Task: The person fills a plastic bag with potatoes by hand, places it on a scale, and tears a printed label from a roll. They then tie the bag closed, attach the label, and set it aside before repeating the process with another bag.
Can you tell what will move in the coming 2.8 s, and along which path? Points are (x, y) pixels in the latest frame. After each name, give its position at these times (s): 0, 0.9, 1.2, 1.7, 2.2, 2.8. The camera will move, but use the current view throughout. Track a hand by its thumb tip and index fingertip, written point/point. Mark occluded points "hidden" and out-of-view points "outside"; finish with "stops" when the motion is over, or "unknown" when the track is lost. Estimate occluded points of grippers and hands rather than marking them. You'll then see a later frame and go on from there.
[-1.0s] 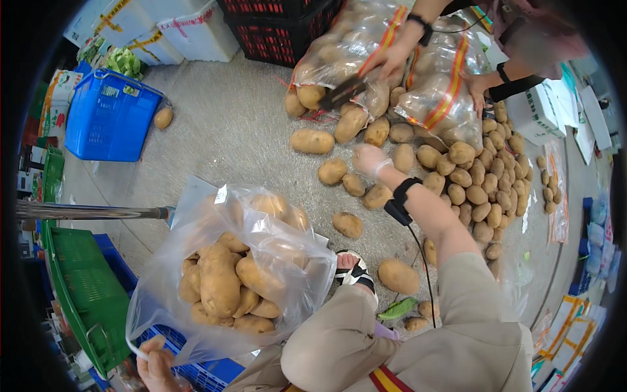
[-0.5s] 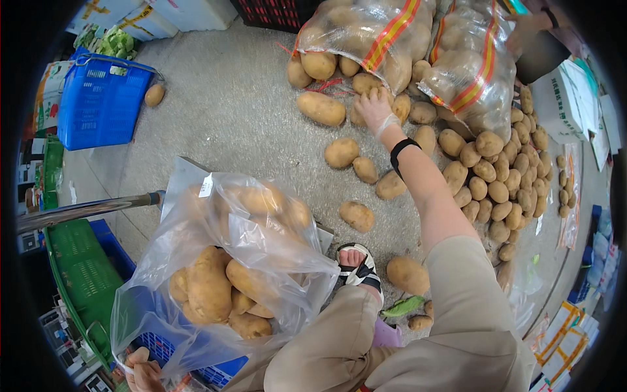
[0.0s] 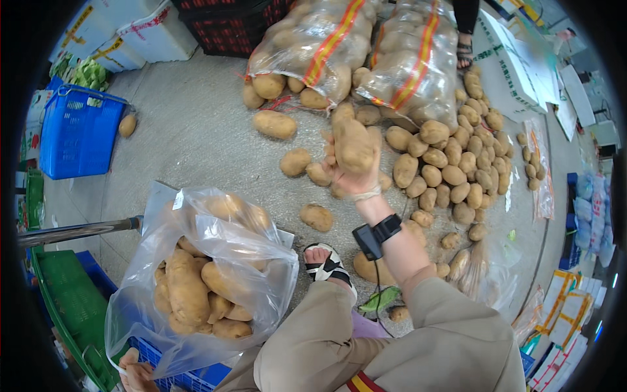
large oblong potato: (354, 144) (267, 243) hidden hidden hidden hidden
clear plastic bag of potatoes: (204, 279) (186, 294) (201, 296) (186, 288) (197, 278) (196, 285)
left hand: (128, 367)/(135, 358) (129, 369)/(130, 347) (116, 370)/(119, 347) (111, 386)/(115, 371) (110, 384)/(121, 378) (114, 385)/(122, 374)
right hand: (367, 139)/(333, 132) (295, 242)/(247, 212) (170, 311)/(139, 305) (269, 148)/(267, 155) (282, 132)/(284, 125) (311, 118)/(309, 114)

